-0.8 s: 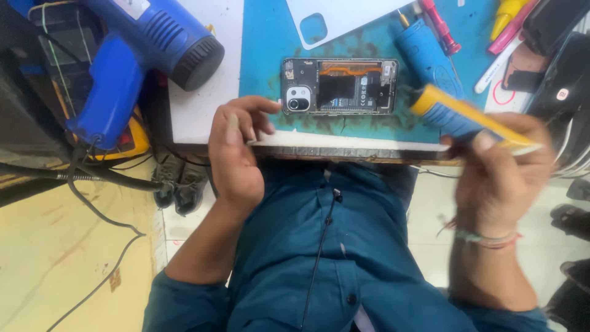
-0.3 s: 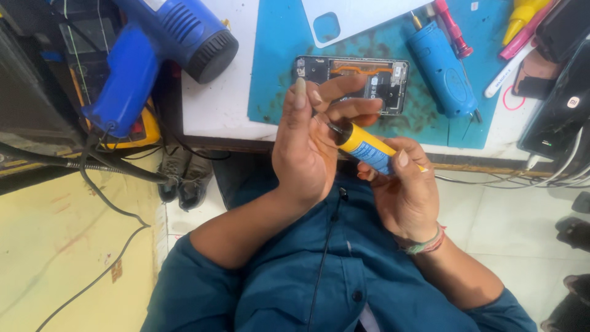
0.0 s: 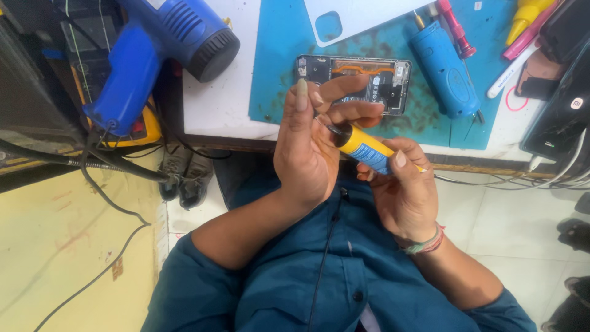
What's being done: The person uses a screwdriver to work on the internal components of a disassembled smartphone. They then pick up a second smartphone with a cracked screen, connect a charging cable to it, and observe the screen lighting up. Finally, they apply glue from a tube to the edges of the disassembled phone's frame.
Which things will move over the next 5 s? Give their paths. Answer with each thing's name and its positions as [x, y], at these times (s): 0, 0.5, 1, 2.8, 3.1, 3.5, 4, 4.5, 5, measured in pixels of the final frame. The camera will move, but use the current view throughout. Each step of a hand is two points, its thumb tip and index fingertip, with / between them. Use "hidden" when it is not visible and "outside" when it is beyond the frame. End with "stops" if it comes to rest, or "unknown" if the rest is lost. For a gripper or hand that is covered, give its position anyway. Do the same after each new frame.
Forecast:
yellow and blue glue tube: [372, 151] [371, 153] [369, 169] hidden [250, 10] stops
white phone back cover: [360, 13] [360, 13] [360, 13] [352, 10] [407, 11] [356, 85] [355, 89] [350, 88] [355, 92]
left hand: [294, 96]/[323, 106] [300, 98]/[324, 105] [305, 103]/[325, 106] unknown
right hand: [402, 158]/[389, 144] [398, 160]/[388, 146] [372, 188]/[393, 173] [390, 19]/[406, 1] [431, 51]/[452, 5] [372, 123]/[371, 76] [370, 122]/[371, 73] [341, 118]/[345, 78] [337, 114]/[335, 82]

